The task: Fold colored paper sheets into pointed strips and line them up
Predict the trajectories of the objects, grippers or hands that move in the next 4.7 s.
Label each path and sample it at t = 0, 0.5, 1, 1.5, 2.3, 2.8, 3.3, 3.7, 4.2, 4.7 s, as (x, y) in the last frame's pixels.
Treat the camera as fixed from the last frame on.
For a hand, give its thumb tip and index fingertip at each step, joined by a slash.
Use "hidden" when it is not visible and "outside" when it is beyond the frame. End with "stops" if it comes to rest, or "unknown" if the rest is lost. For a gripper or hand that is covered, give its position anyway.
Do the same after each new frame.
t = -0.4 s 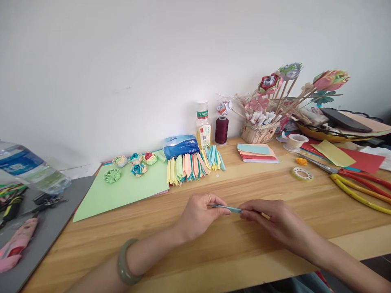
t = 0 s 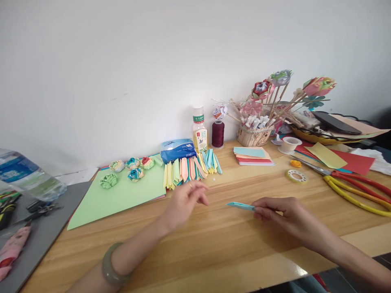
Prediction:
light blue folded paper strip: (242, 206) (236, 219) (257, 132) (211, 157) stops
light blue paper sheet: (249, 151) (249, 151) (249, 151) (243, 150) (246, 162) (236, 227) (239, 228) stops
left hand: (206, 189)/(211, 191) (228, 218)/(227, 231) (213, 198)/(217, 188) (209, 193)/(208, 176) (225, 200)/(231, 193) (232, 238)/(230, 239) (224, 232)/(231, 241) (218, 223)/(221, 225) (215, 226)/(220, 225) (215, 225)/(219, 223)
right hand: (251, 208)/(252, 219) (242, 216)/(250, 231) (268, 146)/(260, 137) (246, 145)/(244, 138) (254, 164)/(244, 161) (253, 236)/(246, 241) (255, 222)/(250, 222) (255, 219)/(250, 211) (258, 218)/(257, 214) (259, 218)/(259, 219)

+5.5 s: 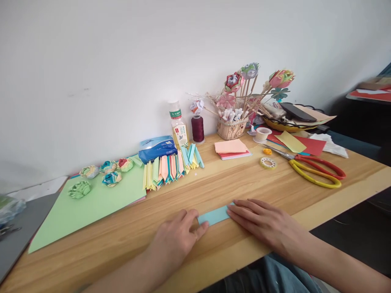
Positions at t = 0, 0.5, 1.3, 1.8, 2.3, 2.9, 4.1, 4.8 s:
light blue paper sheet: (215, 216) (219, 213) (217, 219) (216, 202) (210, 201) (198, 191) (214, 197) (214, 190)
left hand: (198, 228)/(206, 221) (195, 227)/(199, 223) (189, 228)/(203, 227) (199, 192)/(201, 193) (199, 191)/(196, 186) (209, 198)/(209, 187) (206, 206)/(210, 203) (207, 212)/(207, 212)
right hand: (247, 225)/(226, 215) (230, 237)/(210, 225) (247, 218)/(235, 214) (226, 193)/(218, 196) (219, 196)/(216, 199) unknown

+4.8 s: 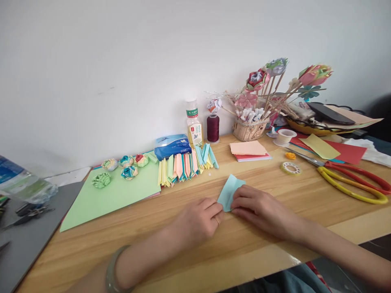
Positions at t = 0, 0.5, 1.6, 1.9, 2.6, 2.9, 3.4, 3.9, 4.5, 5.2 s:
light blue paper sheet: (230, 193) (230, 193) (236, 201) (238, 216) (237, 212) (237, 213) (235, 214) (236, 215) (238, 214) (228, 194)
left hand: (222, 215)/(222, 215) (222, 216)/(225, 213) (219, 208)/(219, 203) (218, 211)/(222, 205) (214, 203)/(222, 202) (212, 203)/(222, 202) (218, 204)/(222, 201) (207, 197)/(222, 202) (201, 196)/(221, 203) (217, 210)/(222, 210)
right hand: (234, 208)/(233, 213) (235, 204)/(236, 209) (233, 238)/(227, 214) (231, 211)/(230, 210) (229, 190)/(227, 192) (231, 192)/(226, 194) (231, 197)/(229, 201) (231, 200)/(228, 202) (252, 204)/(241, 208) (233, 207)/(230, 210)

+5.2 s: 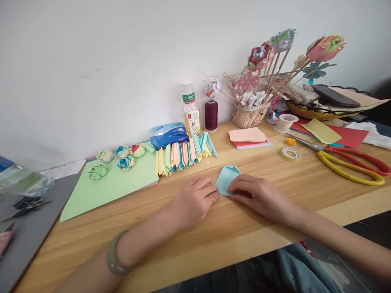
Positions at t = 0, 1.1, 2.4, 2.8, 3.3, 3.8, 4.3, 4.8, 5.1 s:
light blue paper sheet: (227, 181) (225, 179) (231, 203) (231, 203) (231, 204) (230, 193) stops
left hand: (216, 196)/(220, 196) (225, 197)/(221, 198) (212, 191)/(220, 190) (210, 189)/(223, 191) (209, 189)/(221, 191) (215, 196)/(211, 197) (217, 197)/(214, 202) (215, 198)/(216, 200) (219, 198)/(218, 199)
right hand: (232, 193)/(229, 196) (230, 187)/(230, 188) (231, 185)/(228, 189) (230, 189)/(228, 192) (230, 189)/(224, 189) (257, 201)/(246, 196) (250, 199)/(241, 198) (245, 192)/(245, 199) (247, 195)/(245, 200)

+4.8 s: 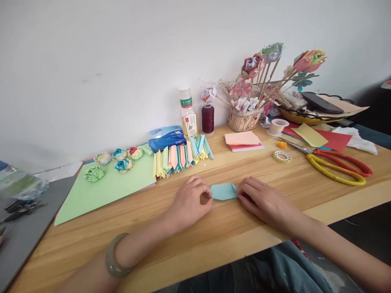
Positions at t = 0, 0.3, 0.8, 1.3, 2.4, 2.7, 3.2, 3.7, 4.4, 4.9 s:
light blue paper sheet: (224, 191) (224, 193) (224, 191) (224, 192) (223, 192) (224, 192) (220, 199) (217, 191) stops
left hand: (210, 199)/(212, 201) (215, 199)/(214, 200) (213, 196)/(214, 200) (213, 194)/(212, 200) (213, 197)/(222, 200) (211, 201)/(215, 203) (218, 200)/(218, 184) (211, 196)/(210, 194) (210, 198)/(208, 199) (208, 192)/(209, 197)
right hand: (240, 193)/(240, 200) (241, 196)/(239, 200) (238, 191)/(239, 198) (236, 192)/(240, 197) (249, 199)/(235, 199) (253, 199)/(237, 199) (233, 223)/(213, 219) (235, 197)/(226, 191) (236, 193)/(226, 192) (232, 189)/(232, 194)

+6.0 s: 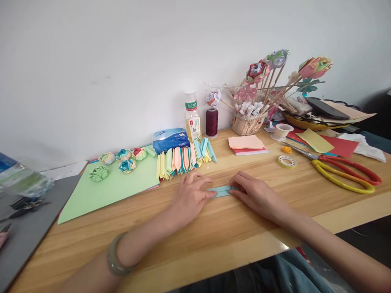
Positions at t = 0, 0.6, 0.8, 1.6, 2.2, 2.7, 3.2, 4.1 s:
left hand: (208, 193)/(218, 193) (208, 209)/(222, 199) (200, 209)/(219, 202) (198, 205)/(219, 203) (209, 209)/(219, 198) (208, 210)/(218, 200) (210, 208)/(219, 198) (216, 197)/(217, 196)
right hand: (233, 189)/(232, 189) (232, 218)/(220, 192) (232, 219)/(220, 192) (243, 202)/(227, 184) (236, 223)/(221, 192) (234, 220)/(225, 191) (244, 197)/(230, 184) (226, 185)/(227, 190)

